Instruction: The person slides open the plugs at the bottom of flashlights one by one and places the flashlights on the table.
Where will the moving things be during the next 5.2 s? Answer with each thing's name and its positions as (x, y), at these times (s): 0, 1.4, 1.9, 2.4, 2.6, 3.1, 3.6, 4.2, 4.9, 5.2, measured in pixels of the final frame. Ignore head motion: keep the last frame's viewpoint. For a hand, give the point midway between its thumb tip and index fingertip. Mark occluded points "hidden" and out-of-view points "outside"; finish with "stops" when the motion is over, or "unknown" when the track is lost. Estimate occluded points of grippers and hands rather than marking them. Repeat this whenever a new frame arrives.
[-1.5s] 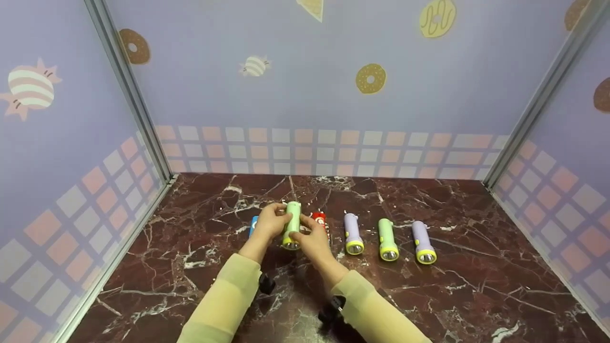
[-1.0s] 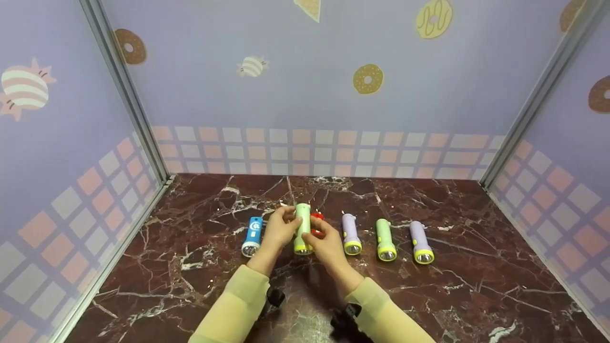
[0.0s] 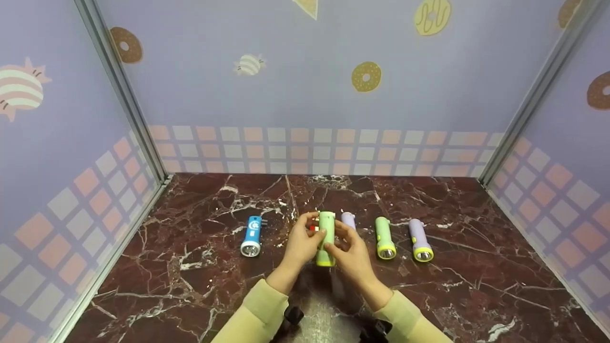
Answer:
left hand: (319, 219) (328, 223) stops

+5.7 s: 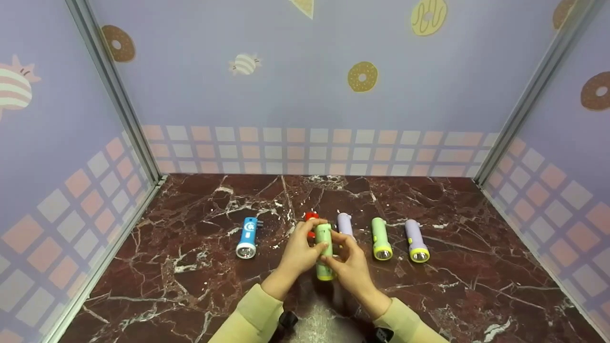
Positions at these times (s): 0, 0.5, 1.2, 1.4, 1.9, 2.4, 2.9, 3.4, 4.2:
green flashlight with yellow rim: (324, 252) (324, 252) (324, 252) (324, 252) (325, 250) (327, 247) (328, 246) (327, 246) (318, 239)
left hand: (324, 230) (324, 230) (324, 232) (324, 232) (323, 227) (325, 227) (325, 227) (324, 227) (314, 218)

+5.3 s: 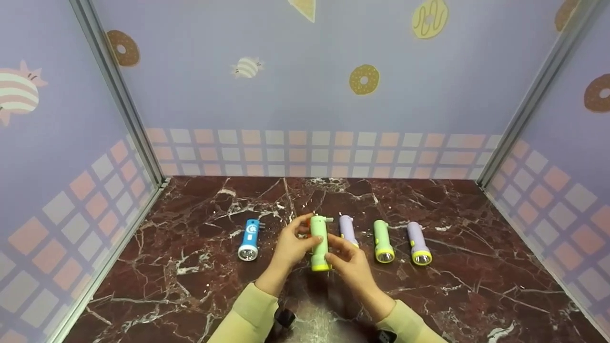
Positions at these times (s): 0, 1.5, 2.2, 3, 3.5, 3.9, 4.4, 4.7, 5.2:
green flashlight with yellow rim: (319, 243) (303, 231) (293, 227) (283, 228) (278, 231) (275, 235) (274, 239) stops
left hand: (313, 223) (298, 211) (289, 208) (278, 209) (274, 212) (272, 217) (271, 223) stops
right hand: (323, 241) (307, 227) (297, 223) (285, 223) (280, 226) (279, 229) (275, 234) stops

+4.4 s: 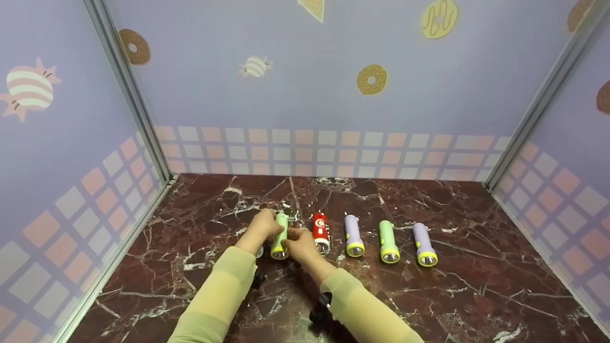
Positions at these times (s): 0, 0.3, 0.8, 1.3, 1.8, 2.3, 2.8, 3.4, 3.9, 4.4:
left hand: (276, 222) (275, 224) (274, 223) (275, 225) (275, 224) (274, 221) (281, 210) (296, 207) (306, 213) (312, 221)
right hand: (281, 232) (281, 234) (278, 235) (277, 236) (280, 234) (285, 227) (292, 219) (307, 212) (319, 214) (320, 220)

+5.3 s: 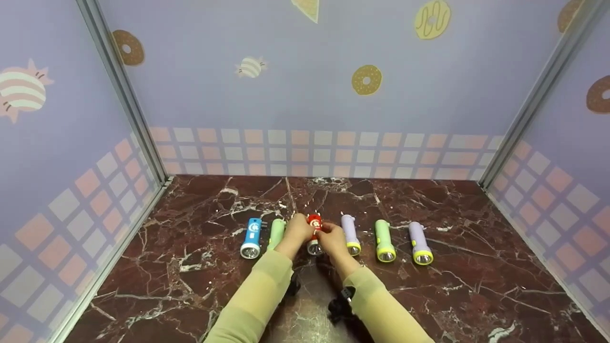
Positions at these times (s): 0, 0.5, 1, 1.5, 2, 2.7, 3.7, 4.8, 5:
red flashlight with white rim: (315, 233) (315, 234) (316, 233) (318, 230) (323, 232) (330, 238) (332, 246) stops
left hand: (309, 227) (309, 226) (310, 220) (312, 216) (317, 218) (322, 225) (324, 228) (329, 229) (329, 230)
right hand: (315, 224) (312, 226) (315, 222) (319, 221) (322, 224) (330, 231) (332, 241) stops

